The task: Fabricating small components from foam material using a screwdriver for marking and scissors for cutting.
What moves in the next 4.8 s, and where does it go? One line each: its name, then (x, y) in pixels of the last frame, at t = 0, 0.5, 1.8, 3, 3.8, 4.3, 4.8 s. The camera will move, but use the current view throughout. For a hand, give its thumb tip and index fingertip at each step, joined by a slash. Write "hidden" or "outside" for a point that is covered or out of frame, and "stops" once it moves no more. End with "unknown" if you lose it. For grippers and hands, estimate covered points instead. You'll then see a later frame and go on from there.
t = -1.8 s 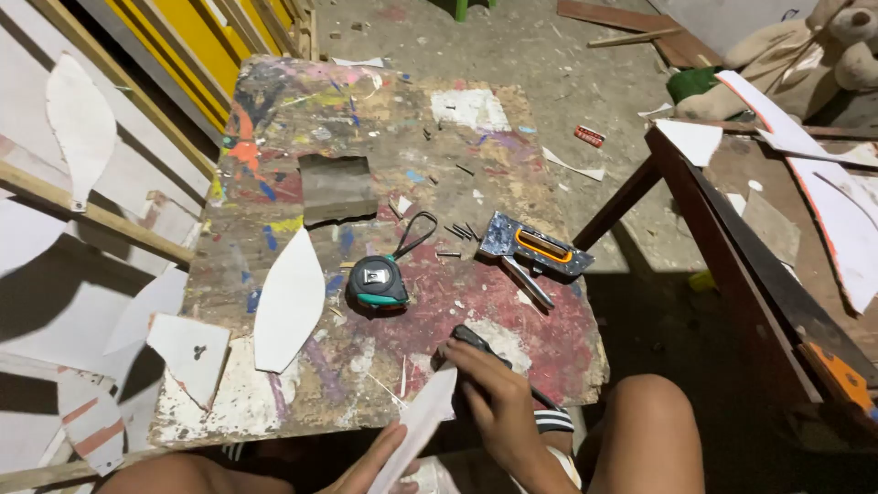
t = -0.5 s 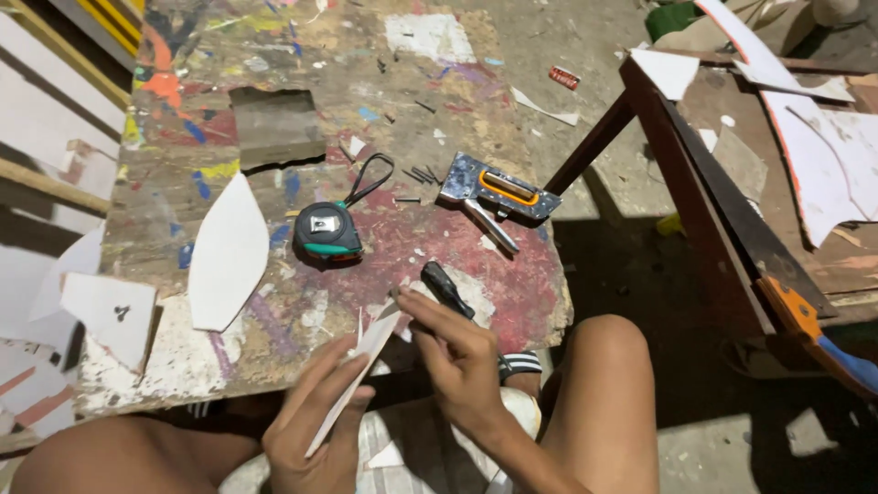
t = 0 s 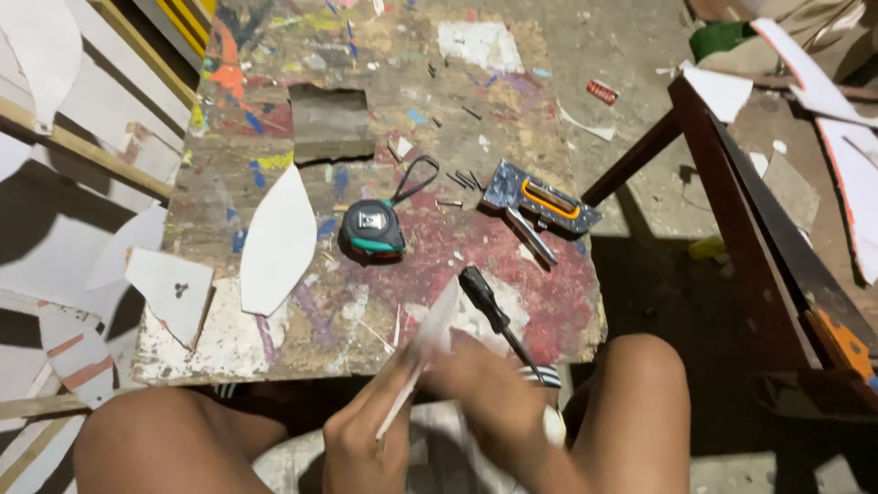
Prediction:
white leaf-shaped foam piece: (420, 354) (400, 366) (332, 444) (406, 448) (420, 466) (398, 450) (402, 452)
small dark sandpaper piece: hidden hidden (481, 354) (443, 390) (455, 395) (425, 384) (428, 376)
left hand: (410, 387)/(416, 349) (402, 397)/(402, 358) (317, 380)/(351, 387) (418, 384)/(414, 412) (427, 399)/(438, 411) (394, 377)/(406, 394) (397, 363)/(411, 391)
right hand: (482, 371)/(450, 359) (452, 371)/(450, 351) (500, 359)/(506, 343) (444, 397)/(444, 337) (459, 378)/(451, 355) (443, 381)/(434, 356) (455, 375)/(454, 350)

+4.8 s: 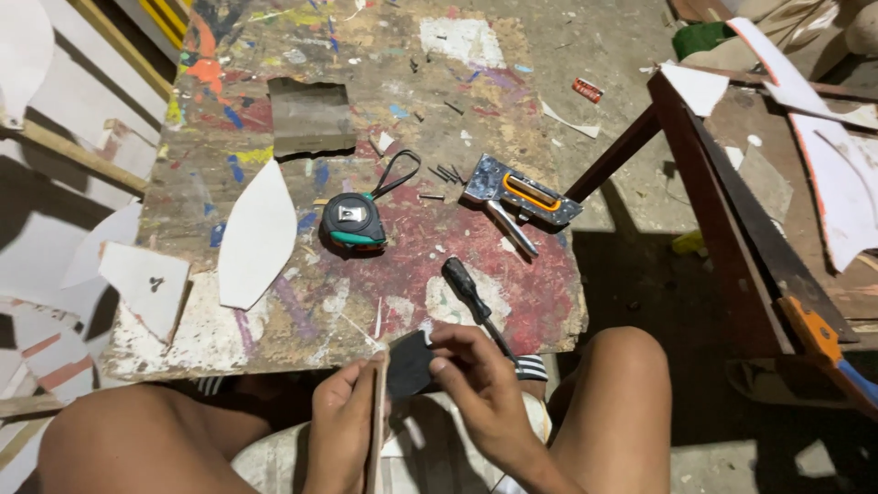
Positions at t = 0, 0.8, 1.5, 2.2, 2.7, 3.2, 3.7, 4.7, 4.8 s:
white leaf-shaped foam piece: (377, 436) (415, 464) (415, 464) (415, 464) (415, 464) (415, 464) (415, 464) (400, 454) (397, 452)
small dark sandpaper piece: (409, 365) (423, 354) (426, 367) (423, 374) (434, 376) (436, 363) (446, 397) (458, 363) (447, 389)
left hand: (379, 354)/(393, 382) (421, 382)/(408, 348) (413, 376)/(413, 359) (417, 392)/(409, 357) (418, 387)/(422, 373) (419, 377)/(420, 387) (437, 388)/(422, 413) (387, 348)/(396, 397) (379, 343)/(391, 392)
right hand: (435, 364)/(434, 340) (454, 352)/(444, 341) (443, 364)/(432, 353) (435, 390)/(424, 354) (432, 387)/(433, 376) (435, 364)/(431, 382) (435, 364)/(466, 390) (457, 351)/(453, 353) (446, 380)/(437, 381)

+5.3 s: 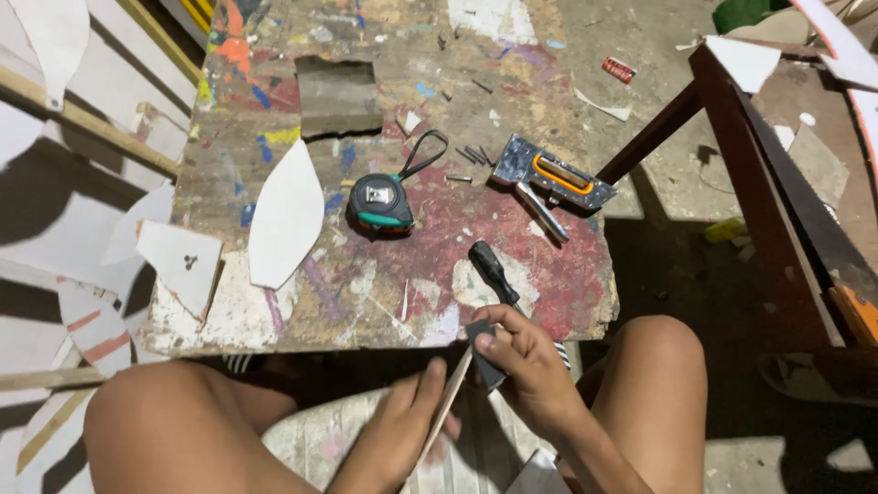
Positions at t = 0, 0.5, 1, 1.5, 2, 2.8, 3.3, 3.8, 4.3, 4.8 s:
white leaf-shaped foam piece: (442, 412) (418, 411) (414, 415) (407, 417) (402, 421) (382, 391) (397, 381) (396, 374) (412, 376) (406, 379)
small dark sandpaper piece: (486, 354) (464, 335) (453, 340) (448, 341) (447, 363) (465, 351) (448, 361) (484, 329) (475, 315) (473, 314)
left hand: (437, 356)/(455, 411) (423, 374)/(438, 422) (423, 372)/(433, 422) (417, 370)/(426, 423) (420, 368)/(429, 426) (390, 355)/(440, 358) (399, 346)/(429, 353) (399, 349)/(415, 391) (453, 453)/(420, 340) (418, 433)/(439, 354)
right hand: (477, 339)/(472, 326) (457, 323)/(478, 319) (456, 355)/(453, 353) (451, 349)/(446, 348) (453, 351)/(448, 350) (470, 349)/(475, 329) (451, 359)/(457, 323) (484, 324)/(482, 329) (483, 315)/(477, 298) (472, 327)/(469, 308)

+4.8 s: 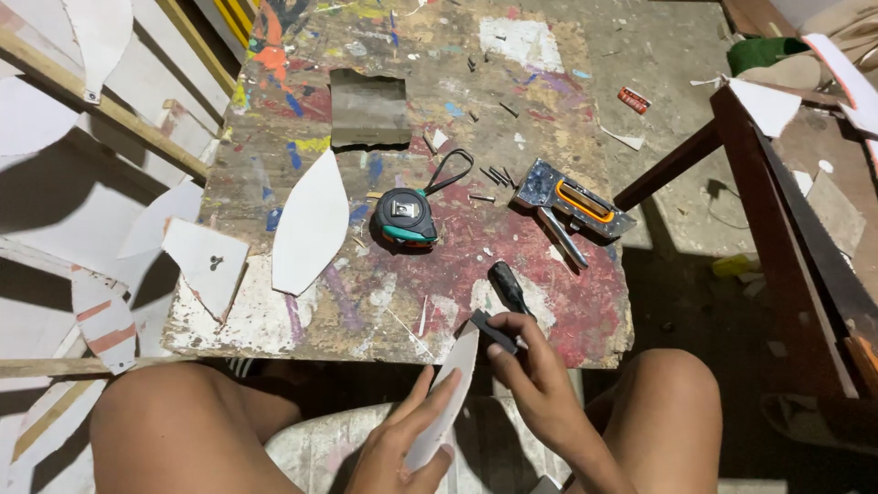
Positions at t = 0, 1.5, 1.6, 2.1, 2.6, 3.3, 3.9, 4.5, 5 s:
small dark sandpaper piece: (494, 333) (478, 336) (472, 335) (473, 342) (468, 341) (462, 340) (462, 341) (495, 317) (486, 330)
left hand: (433, 450)/(458, 371) (433, 434)/(445, 366) (435, 433)/(446, 365) (440, 429)/(448, 363) (437, 434)/(449, 369) (433, 460)/(447, 363) outside/(439, 373) (421, 441)/(442, 365) (437, 428)/(456, 364)
right hand: (492, 347)/(490, 326) (483, 353)/(473, 314) (490, 353)/(479, 312) (499, 360)/(475, 331) (467, 390)/(458, 356) (492, 355)/(462, 329) (484, 354)/(459, 327) (516, 336)/(490, 307) (489, 384)/(468, 357)

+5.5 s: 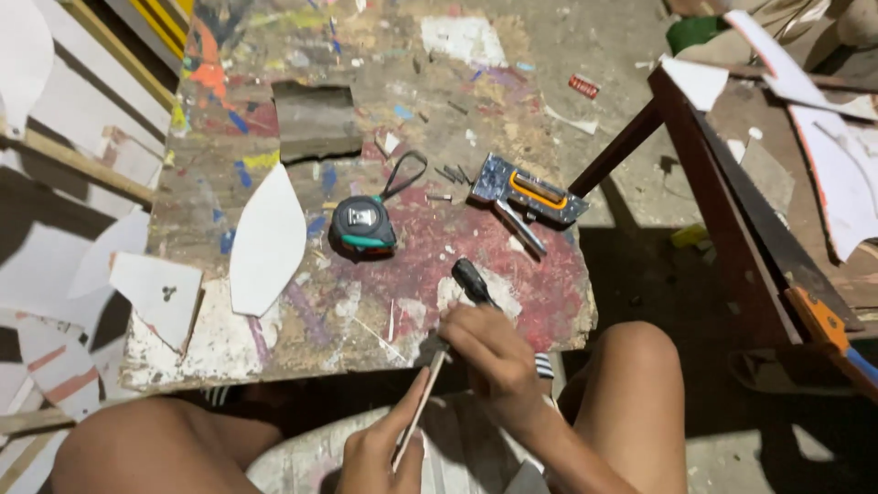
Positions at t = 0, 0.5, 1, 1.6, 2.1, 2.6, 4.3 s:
white leaf-shaped foam piece: (421, 401) (423, 393) (399, 414) (406, 419) (397, 417) (376, 407) (409, 459)
small dark sandpaper piece: (442, 344) (451, 315) (454, 333) (454, 341) (452, 337) (463, 341) (434, 427)
left hand: (413, 433)/(426, 365) (430, 442)/(424, 372) (421, 412)/(416, 389) (419, 410)/(420, 389) (410, 409)/(420, 383) (363, 401)/(354, 380) (422, 413)/(426, 440)
right hand: (451, 352)/(443, 331) (477, 338)/(451, 310) (481, 368)/(453, 327) (469, 370)/(455, 337) (462, 360)/(453, 327) (473, 349)/(459, 327) (439, 447)/(427, 395)

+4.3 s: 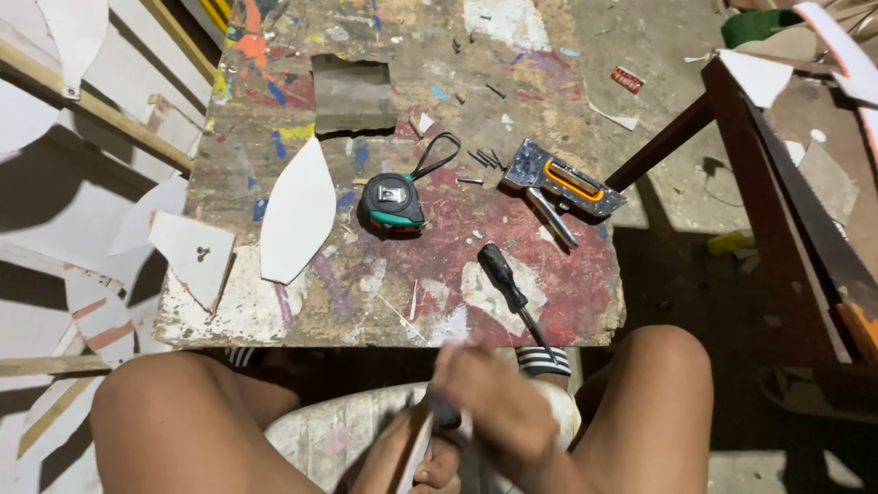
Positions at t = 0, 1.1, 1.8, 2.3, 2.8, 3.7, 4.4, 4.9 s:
white leaf-shaped foam piece: (418, 442) (413, 365) (409, 330) (423, 337) (413, 312) (420, 306) (420, 294) (414, 303)
small dark sandpaper piece: (446, 412) hidden hidden (436, 283) (455, 258) (428, 256) (475, 232) (446, 239)
left hand: (434, 398)/(436, 424) (425, 288)/(446, 319) (421, 272)/(436, 281) (420, 271)/(446, 279) (356, 274)/(407, 278) (419, 332)/(412, 291) (408, 331)/(415, 290) (410, 351)/(403, 341)
right hand: (449, 432)/(441, 380) (457, 343)/(438, 313) (437, 297)/(416, 276) (439, 296)/(431, 276) (464, 269)/(456, 245) (448, 255)/(426, 243) (486, 246)/(480, 217) (450, 255)/(442, 232)

